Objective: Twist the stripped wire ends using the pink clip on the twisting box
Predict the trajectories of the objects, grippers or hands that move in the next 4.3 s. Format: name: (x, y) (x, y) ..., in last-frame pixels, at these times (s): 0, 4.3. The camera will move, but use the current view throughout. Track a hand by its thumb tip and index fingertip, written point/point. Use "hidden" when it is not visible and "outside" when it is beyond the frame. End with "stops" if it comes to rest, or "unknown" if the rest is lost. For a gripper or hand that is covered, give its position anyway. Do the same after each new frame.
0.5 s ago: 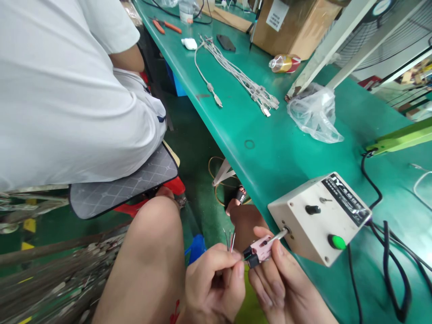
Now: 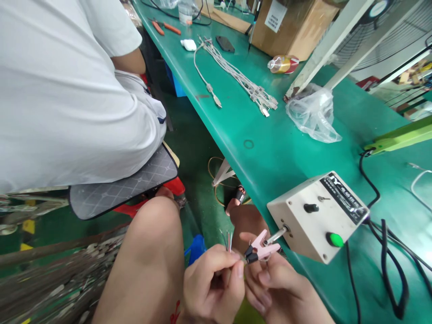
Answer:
grey cable with stripped wire ends: (229, 251) (227, 272)
left hand: (233, 259)/(239, 263) (220, 273)/(231, 279)
right hand: (261, 273)/(245, 239) outside

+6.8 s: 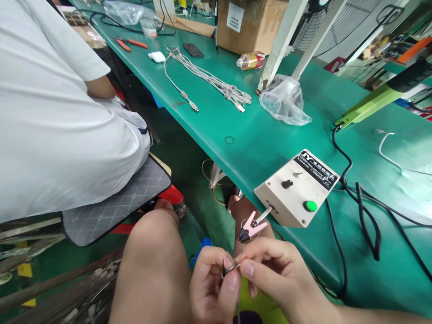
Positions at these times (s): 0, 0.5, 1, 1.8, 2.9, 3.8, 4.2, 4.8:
grey cable with stripped wire ends: (227, 270) (219, 265) (221, 258) (225, 254) (218, 260) (225, 252) (221, 261) (230, 275)
left hand: (229, 269)/(229, 274) (220, 259)/(223, 268) (221, 250)/(225, 258) (230, 243)/(230, 257) (219, 252)/(221, 262) (227, 242)/(227, 255) (220, 256)/(223, 265) (233, 270)/(233, 274)
right hand: (236, 271)/(237, 269) (257, 233)/(249, 267) (267, 218)/(247, 212) (266, 226)/(241, 219) (265, 223)/(243, 214) (263, 224)/(242, 215) (246, 260)/(232, 253) (245, 263)/(242, 263)

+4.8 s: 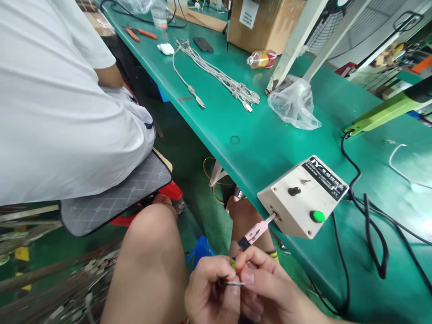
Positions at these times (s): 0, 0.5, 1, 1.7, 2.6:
grey cable with stripped wire ends: (228, 283) (231, 291) (225, 277) (219, 260) (215, 265)
left hand: (231, 277)/(231, 281) (232, 295)/(235, 293) unknown
right hand: (245, 271)/(240, 270) (243, 271)/(239, 274) (252, 248)/(243, 249) (265, 219)/(243, 224) (247, 261)/(231, 253)

